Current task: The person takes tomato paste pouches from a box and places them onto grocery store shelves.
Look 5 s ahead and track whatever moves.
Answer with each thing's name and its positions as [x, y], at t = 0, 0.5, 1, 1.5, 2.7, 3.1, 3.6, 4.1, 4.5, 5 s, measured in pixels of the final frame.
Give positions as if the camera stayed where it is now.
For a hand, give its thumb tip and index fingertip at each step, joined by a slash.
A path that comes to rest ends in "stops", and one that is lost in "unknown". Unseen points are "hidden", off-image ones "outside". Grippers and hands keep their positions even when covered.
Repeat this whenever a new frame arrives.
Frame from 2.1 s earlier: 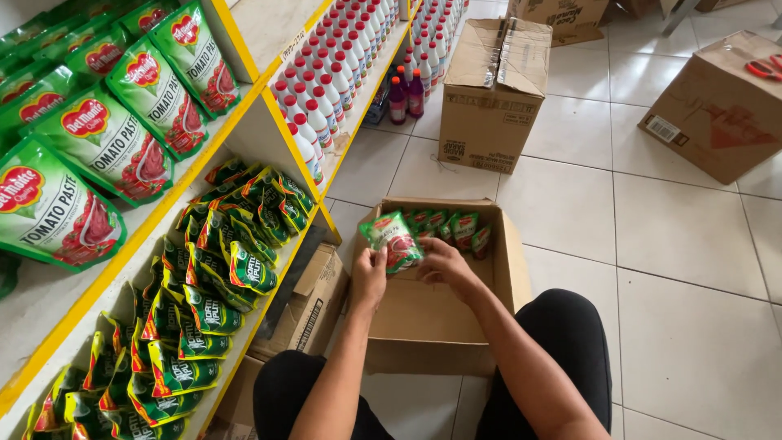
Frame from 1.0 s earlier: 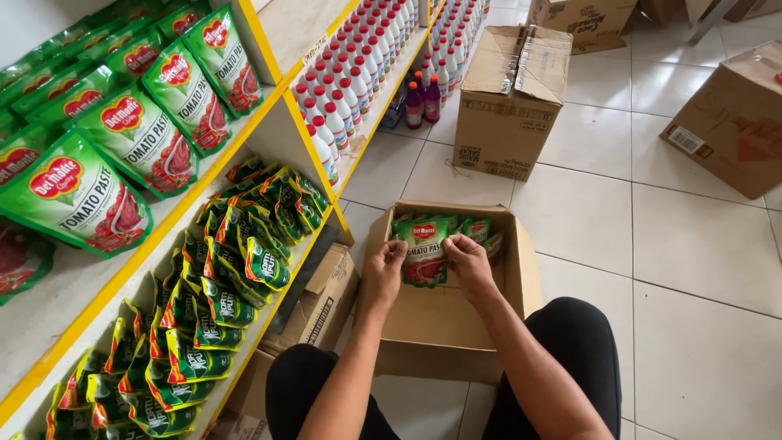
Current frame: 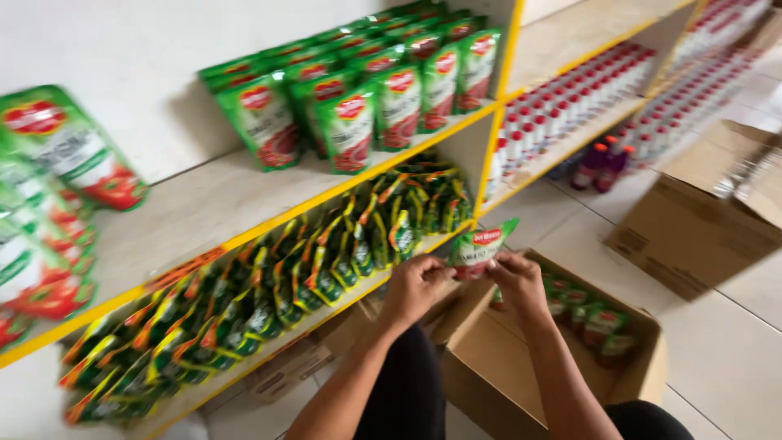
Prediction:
green tomato paste pouch: [478, 248] [254, 155] [260, 142] [264, 144] hidden hidden hidden [299, 186] stops
green tomato paste pouch: [616, 350] [616, 350] [616, 350] [616, 350] [622, 361] [560, 375] [536, 338] [546, 337] [520, 312] [531, 320]
left hand: [453, 272]/[446, 271] [237, 181]/[231, 187] [253, 175]/[248, 182] [255, 182]/[252, 178] [559, 406]/[550, 405] [545, 378]/[538, 358] [542, 320]/[549, 339] [534, 331]/[538, 336] [513, 317]/[515, 321] [523, 317]/[524, 328]
right hand: [491, 263]/[487, 266] [288, 176]/[290, 169] [284, 201]/[288, 175] [289, 207]/[295, 176] [602, 360]/[607, 361] [571, 377]/[586, 371] [578, 355]/[573, 357] [577, 352]/[569, 353] [549, 347]/[537, 361] [552, 345]/[536, 353]

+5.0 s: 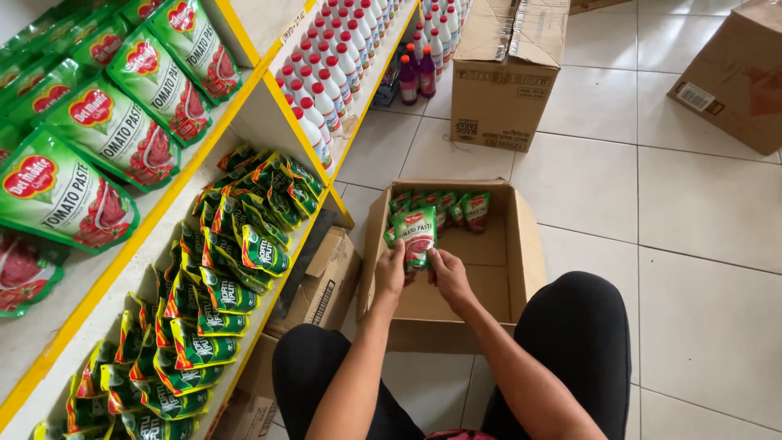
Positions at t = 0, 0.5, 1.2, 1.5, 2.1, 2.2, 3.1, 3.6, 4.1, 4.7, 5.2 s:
green tomato paste pouch: [415, 236] [412, 228] [415, 241] [410, 234] [407, 229] [419, 233] [426, 239] [419, 241] [431, 246] [383, 244] [35, 319]
left hand: [399, 241]/[407, 249] [393, 232]/[407, 252] [406, 235]/[415, 254] [404, 234]/[413, 254] [394, 231]/[402, 252] [406, 239]/[401, 263] [407, 240]/[405, 241] [403, 242]/[403, 245] [412, 244]/[410, 247] [347, 256]/[346, 253] outside/[1, 356]
right hand: [431, 249]/[424, 263] [435, 239]/[431, 254] [424, 260]/[438, 242] [426, 254]/[440, 235] [439, 242]/[418, 248] [441, 241]/[431, 239] [450, 231]/[449, 229] [463, 223]/[465, 217] [456, 230]/[457, 230] [409, 243]/[409, 238] [103, 273]/[98, 272]

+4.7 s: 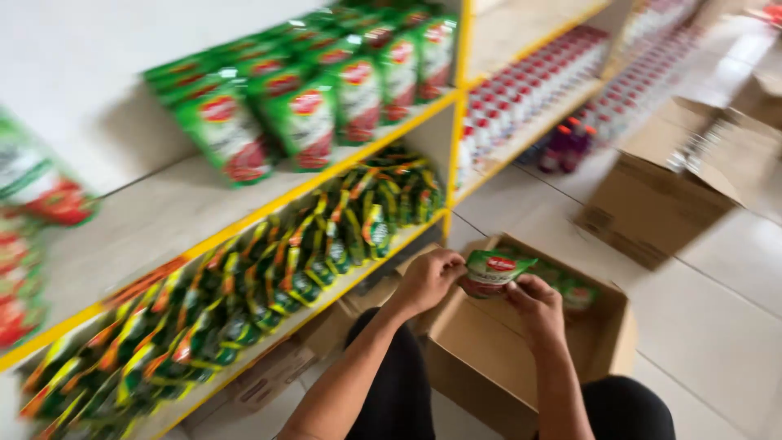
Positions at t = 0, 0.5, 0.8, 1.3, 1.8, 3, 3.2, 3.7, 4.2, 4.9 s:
green tomato paste pouch: [494, 273] [267, 189] [229, 167] [242, 160] [255, 189] stops
green tomato paste pouch: hidden hidden hidden hidden hidden [536, 304] [525, 314] [526, 303] [535, 299] [520, 300]
left hand: [460, 266]/[460, 263] [226, 207]/[228, 204] [205, 186]/[204, 188] [218, 184]/[225, 186] [221, 202]/[199, 195] [517, 359]/[507, 363] [508, 346]/[500, 334] [524, 313]/[526, 315] [505, 307]/[505, 311] [509, 308]/[503, 311]
right hand: [512, 285]/[513, 281] [300, 184]/[298, 181] [264, 191]/[263, 178] [271, 210]/[267, 192] [287, 217]/[288, 207] [540, 307]/[539, 301] [532, 307]/[530, 301] [560, 296]/[553, 304] [535, 325]/[530, 331] [510, 328]/[534, 313]

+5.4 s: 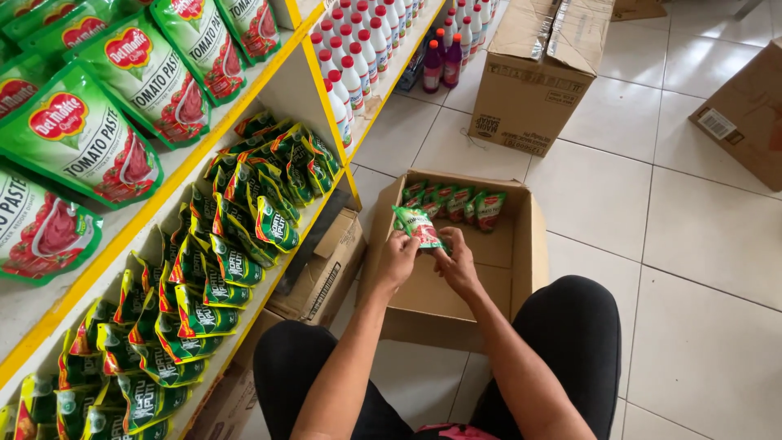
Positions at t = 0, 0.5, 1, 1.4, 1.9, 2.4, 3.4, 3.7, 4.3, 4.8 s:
green tomato paste pouch: [418, 229] [413, 225] [429, 232] [425, 233] [309, 240] outside outside outside hidden hidden
left hand: [418, 238]/[416, 248] [405, 235]/[403, 248] [418, 234]/[415, 232] [408, 227]/[407, 231] [274, 260]/[269, 255] outside outside outside [284, 251]/[281, 250] [467, 266]/[460, 274]
right hand: [434, 248]/[441, 234] [440, 245]/[435, 231] [449, 235]/[447, 233] [449, 234]/[450, 237] [343, 222]/[339, 220] outside outside outside [296, 254]/[295, 253] [475, 222]/[484, 214]

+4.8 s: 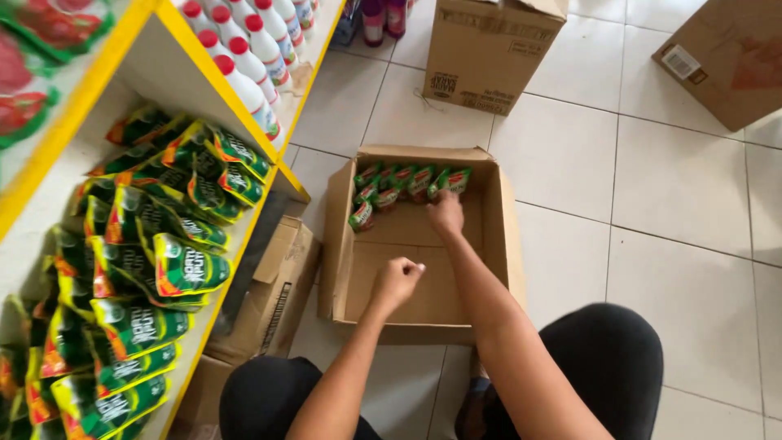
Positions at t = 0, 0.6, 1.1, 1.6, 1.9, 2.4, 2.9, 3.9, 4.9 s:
green tomato paste pouch: [451, 183] [439, 222] [413, 250] [417, 247] [419, 246] [434, 266] [429, 284] [432, 269] outside
left hand: [422, 266]/[415, 273] [420, 278]/[413, 277] [418, 251]/[425, 253] [381, 260]/[392, 254] [380, 250]/[384, 255] [388, 252]/[388, 260] [407, 258]/[410, 256] [401, 267]/[405, 263] outside
right hand: [428, 206]/[437, 195] [440, 220]/[446, 211] [454, 236]/[453, 223] [429, 267]/[423, 261] [419, 273]/[420, 277] [458, 258]/[448, 254] [446, 264]/[439, 264] [444, 275]/[441, 275] outside

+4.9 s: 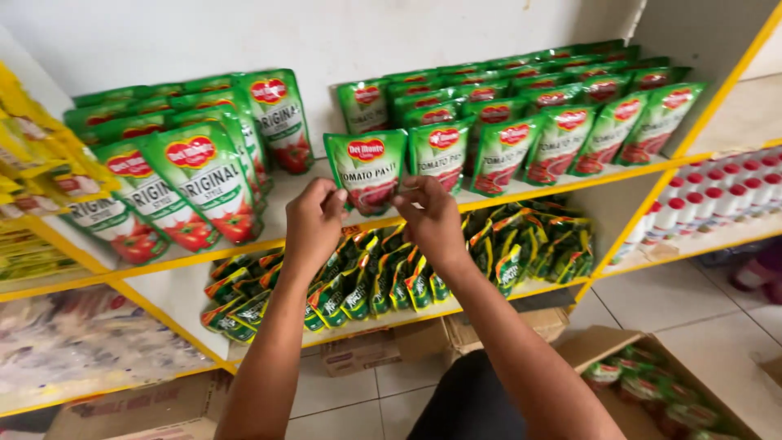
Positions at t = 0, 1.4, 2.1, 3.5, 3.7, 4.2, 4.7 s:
green tomato paste pouch: [368, 170] [380, 127] hidden hidden hidden hidden hidden
green tomato paste pouch: hidden hidden hidden [737, 387] [725, 386] [682, 390] [678, 403]
left hand: [346, 192]/[341, 195] [372, 157]/[368, 151] [657, 411]/[645, 409] [703, 407]/[706, 401] [671, 399]/[677, 399] [630, 379]/[626, 385] [643, 374]/[652, 384]
right hand: [398, 199]/[403, 188] [388, 215]/[383, 196] [678, 422]/[672, 418] [748, 427]/[747, 427] [735, 436]/[722, 439] [696, 423]/[681, 420] [710, 431]/[703, 427]

